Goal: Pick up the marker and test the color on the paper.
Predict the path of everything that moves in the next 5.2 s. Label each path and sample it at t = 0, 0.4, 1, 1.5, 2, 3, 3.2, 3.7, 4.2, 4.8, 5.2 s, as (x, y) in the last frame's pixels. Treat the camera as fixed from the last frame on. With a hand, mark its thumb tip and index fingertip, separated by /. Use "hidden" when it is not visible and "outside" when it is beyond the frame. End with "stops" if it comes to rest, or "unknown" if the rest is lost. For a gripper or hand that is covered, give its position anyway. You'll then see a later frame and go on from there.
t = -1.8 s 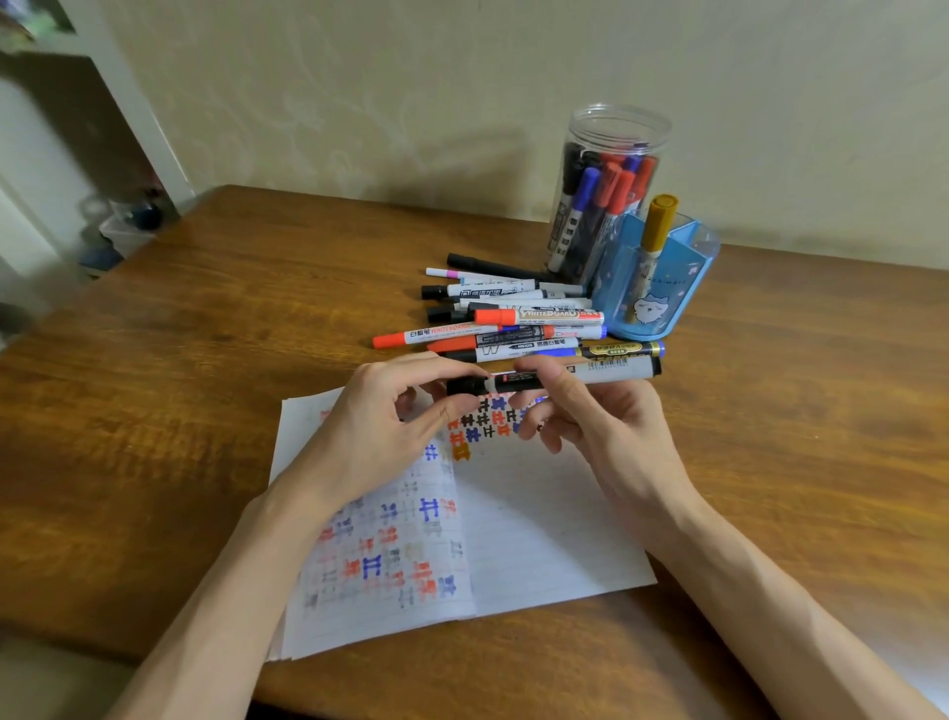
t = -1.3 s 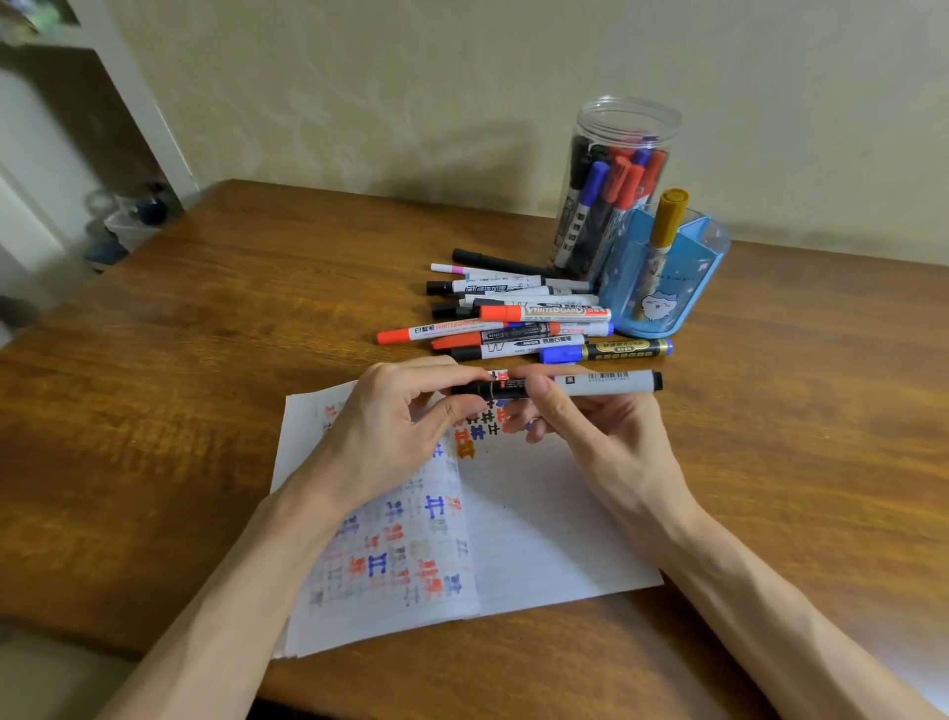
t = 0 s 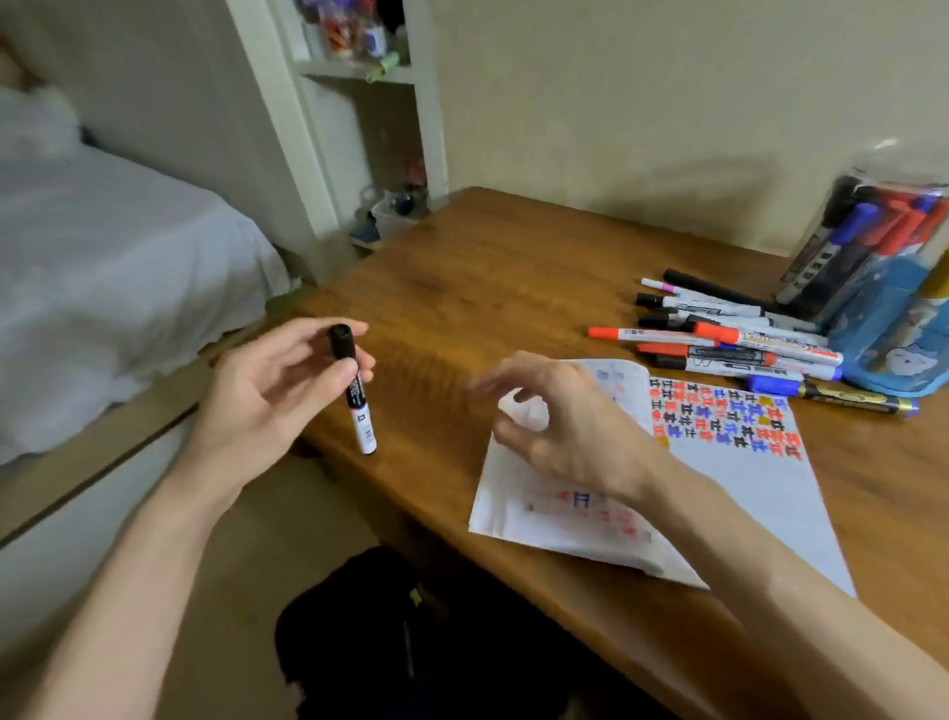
white marker with black cap and black neck: (354, 392) (239, 610) hidden hidden hidden hidden hidden hidden hidden hidden hidden
black and gold marker with blue cap: (830, 395) (830, 395) (830, 395) (830, 395) (766, 389) (793, 371) (918, 359) (729, 397) (693, 404) (694, 406) (690, 411)
left hand: (346, 372)/(362, 339) (221, 499)/(235, 466) (400, 423)/(413, 405) (632, 362)/(645, 341) (666, 373)/(681, 352) (701, 404)/(704, 380) (631, 370)/(632, 388) (614, 375)/(622, 373) (611, 371)/(616, 364) stops
right hand: (489, 416)/(461, 386) (397, 417)/(357, 398) (534, 413)/(503, 395) (712, 415)/(701, 394) (752, 408)/(748, 377) (729, 377)/(713, 392) (834, 349)/(799, 380) (666, 409)/(674, 423) (642, 417)/(642, 425) (642, 420)/(647, 430) (636, 422)/(641, 423)

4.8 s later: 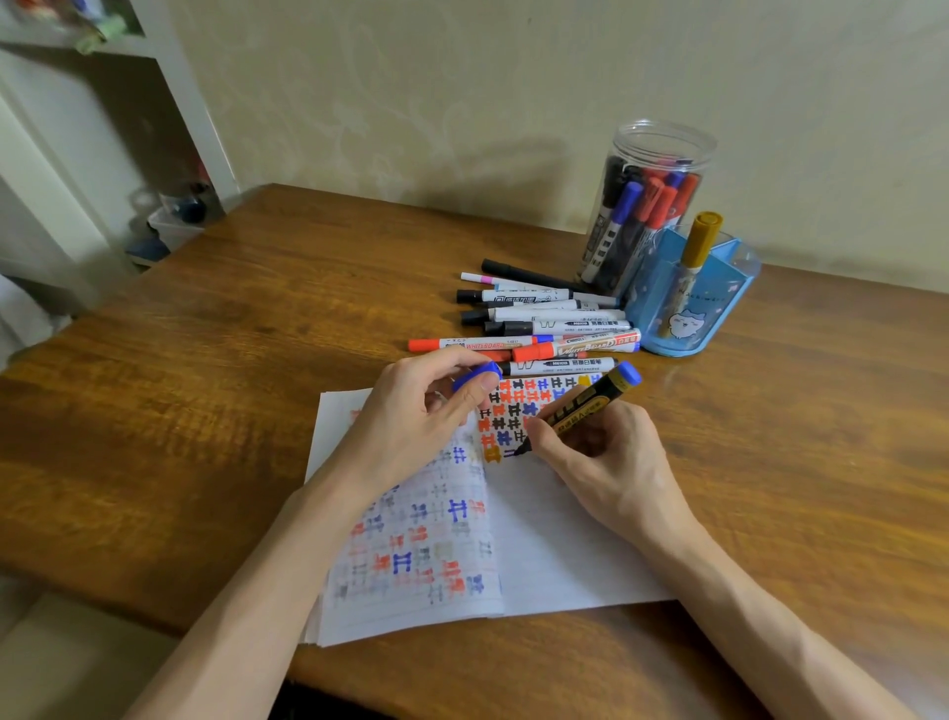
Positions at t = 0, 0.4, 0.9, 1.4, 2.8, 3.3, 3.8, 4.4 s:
black and gold marker with blue cap: (578, 405) (575, 411) (582, 408) (626, 381) (539, 397) (635, 236) (678, 271) (688, 285)
blue pen holder: (691, 294) (691, 294) (691, 294) (691, 294) (691, 294) (691, 294) (691, 294) (719, 300)
left hand: (491, 377)/(494, 364) (490, 376)/(493, 361) (491, 382)/(498, 364) (496, 407)/(505, 376) (496, 395)/(501, 378) (642, 206)/(646, 192) (722, 233)/(733, 168) (624, 282)/(633, 235)
right hand: (531, 422)/(537, 433) (525, 426)/(530, 426) (534, 420)/(534, 429) (580, 377)/(576, 388) (584, 402)/(582, 389) (683, 363)/(727, 301) (689, 368)/(758, 292) (685, 371)/(764, 295)

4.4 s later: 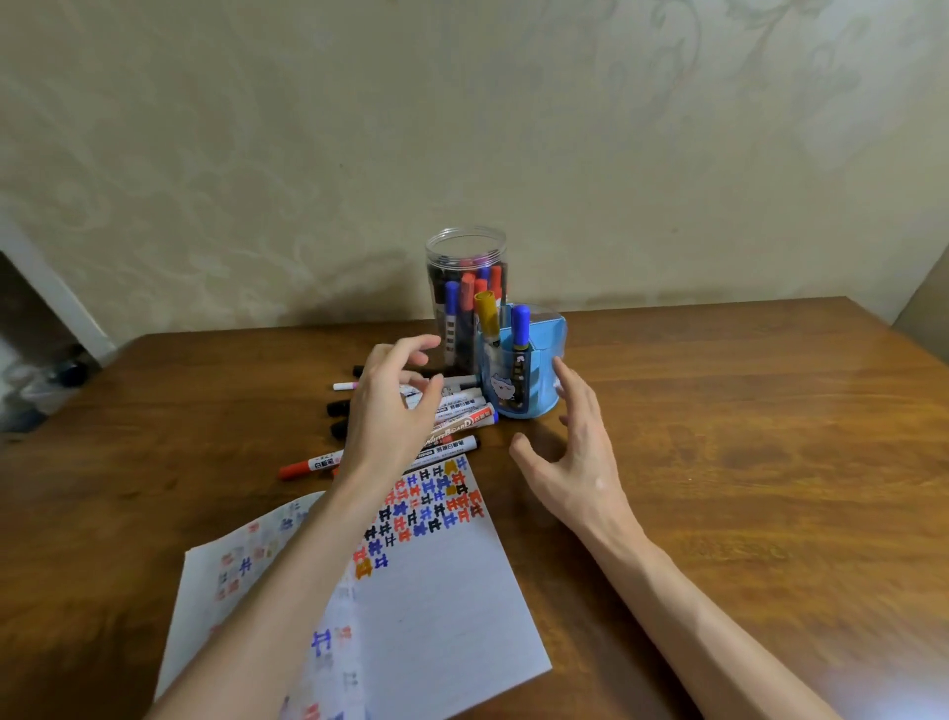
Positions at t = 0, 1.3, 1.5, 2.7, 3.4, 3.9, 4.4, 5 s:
red and white whiteboard marker: (458, 425) (441, 432) (461, 436) (474, 441) (473, 450) (459, 487) stops
blue pen holder: (523, 368) (488, 376) stops
left hand: (441, 373)/(436, 332) (373, 467)/(371, 449) (392, 482)/(390, 463) (388, 485)/(407, 475) (335, 490)/(348, 464) (337, 498)/(344, 475) stops
right hand: (514, 436)/(555, 356) (432, 470)/(437, 451) (438, 457)/(434, 456) (417, 470)/(408, 473) (415, 467)/(416, 473) (394, 511)/(389, 523) stops

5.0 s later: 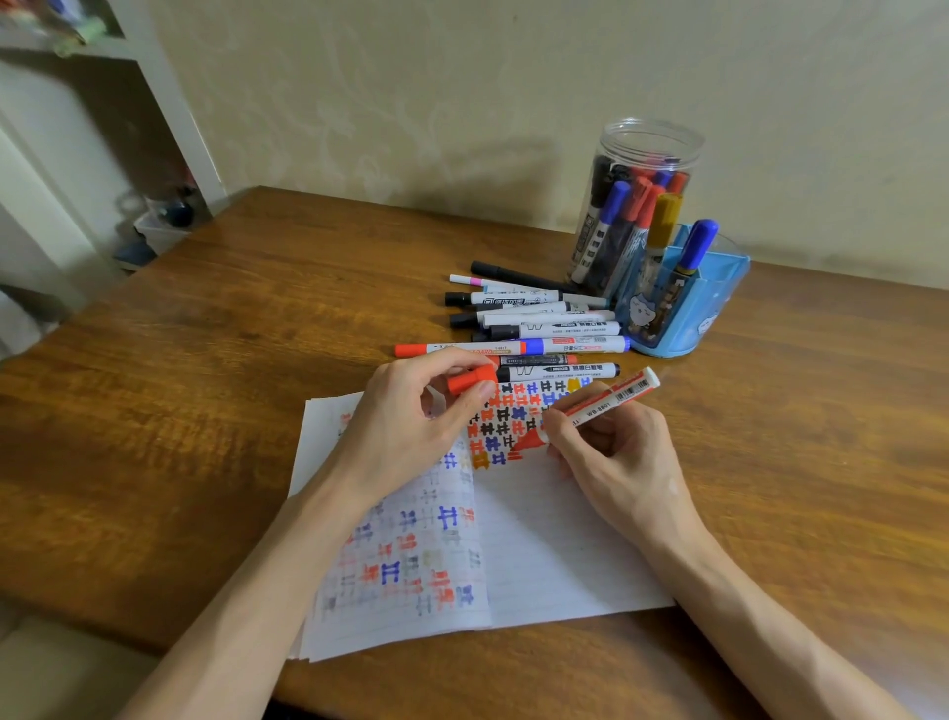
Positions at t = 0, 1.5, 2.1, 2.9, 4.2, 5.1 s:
red and white whiteboard marker: (587, 411) (574, 395) (570, 401) (552, 324) (693, 283) (693, 283)
white whiteboard marker with black cap: (553, 373) (553, 373) (553, 373) (553, 373) (553, 373) (568, 361)
left hand: (490, 385)/(496, 363) (506, 411)/(517, 384) (506, 413)/(517, 386) (600, 274)/(601, 254) (597, 274)/(607, 242) (518, 370)/(521, 342)
right hand: (546, 414)/(547, 426) (563, 404)/(557, 393) (562, 404)/(548, 398) (666, 356)/(665, 343) (657, 376)/(669, 322) (633, 370)/(621, 358)

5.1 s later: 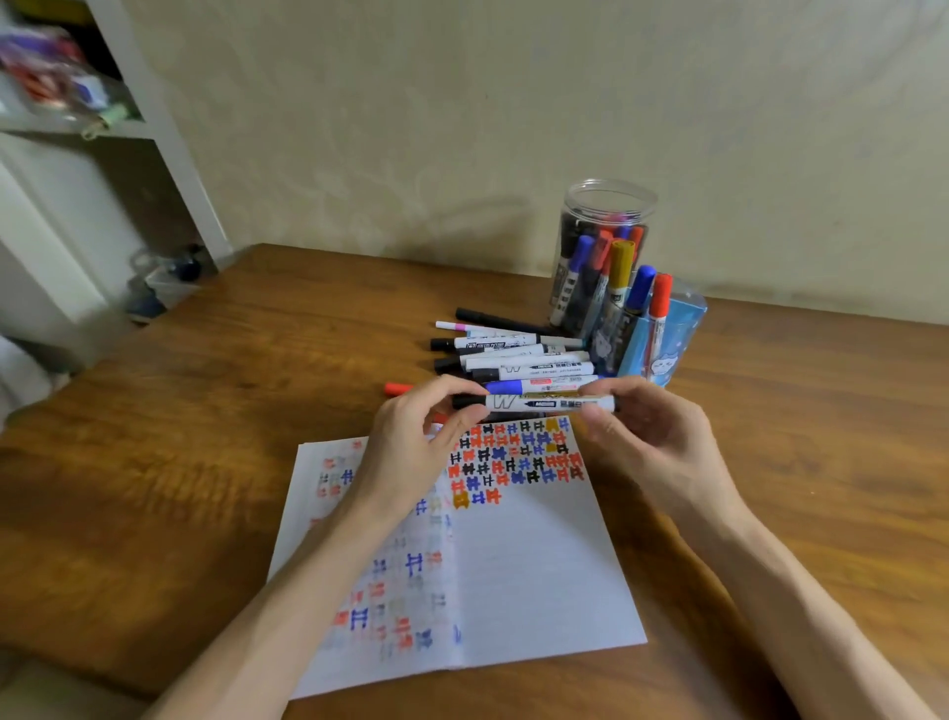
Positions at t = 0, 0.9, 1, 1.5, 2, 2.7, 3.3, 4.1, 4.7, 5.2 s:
white whiteboard marker with black cap: (537, 402) (667, 382) (673, 394) (583, 439) (581, 442) (579, 445) (582, 440) (572, 427) (569, 439) (530, 399)
left hand: (488, 413)/(492, 386) (470, 409)/(485, 422) (448, 395)/(461, 408) (483, 420)/(489, 404) (482, 425)/(486, 402) (485, 429)/(489, 404) (483, 429)/(493, 408) (494, 449)/(504, 421) (490, 449)/(501, 420) (488, 403)/(490, 384)
right hand: (592, 409)/(583, 398) (617, 383)/(599, 414) (636, 377)/(617, 414) (535, 447)/(540, 471) (529, 447)/(538, 478) (522, 456)/(532, 486) (531, 460)/(539, 484) (554, 427)/(538, 422) (547, 444)/(530, 429) (607, 395)/(605, 380)

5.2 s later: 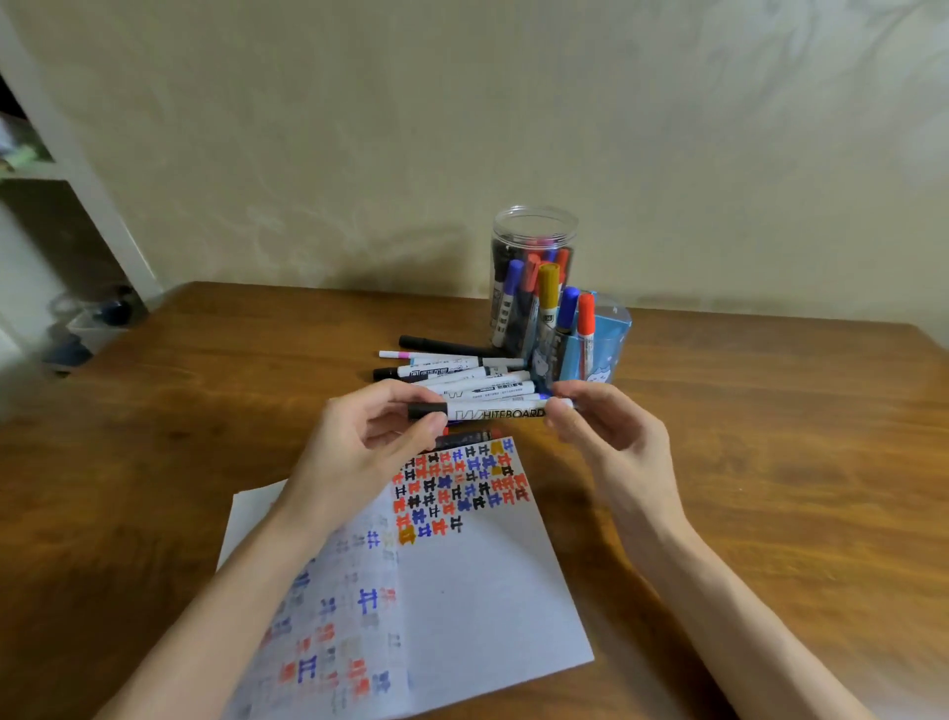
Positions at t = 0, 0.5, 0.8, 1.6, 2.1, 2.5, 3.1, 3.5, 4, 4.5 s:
white whiteboard marker with black cap: (489, 408) (555, 285) (571, 285) (585, 258) (593, 319) stops
black marker with red cap: (460, 439) (460, 439) (460, 439) (460, 439) (460, 439) (460, 439) (501, 407) (599, 399) (547, 443) (544, 453)
blue pen holder: (584, 343) (584, 343) (584, 343) (604, 342) stops
left hand: (443, 417)/(444, 397) (545, 261)/(565, 225) (584, 246)/(573, 207) (611, 222)/(590, 185) (586, 306)/(593, 266) (468, 411)/(467, 387) (487, 425)/(480, 403) (447, 429)/(458, 407) (448, 430)/(452, 404) (447, 438)/(449, 407)
right hand: (562, 403)/(560, 388) (607, 385)/(656, 317) (611, 384)/(664, 320) (600, 384)/(651, 327) (601, 390)/(657, 328) (598, 399)/(668, 333) (536, 412)/(538, 385) (593, 382)/(575, 397) (503, 457)/(506, 474) (495, 472)/(499, 483)

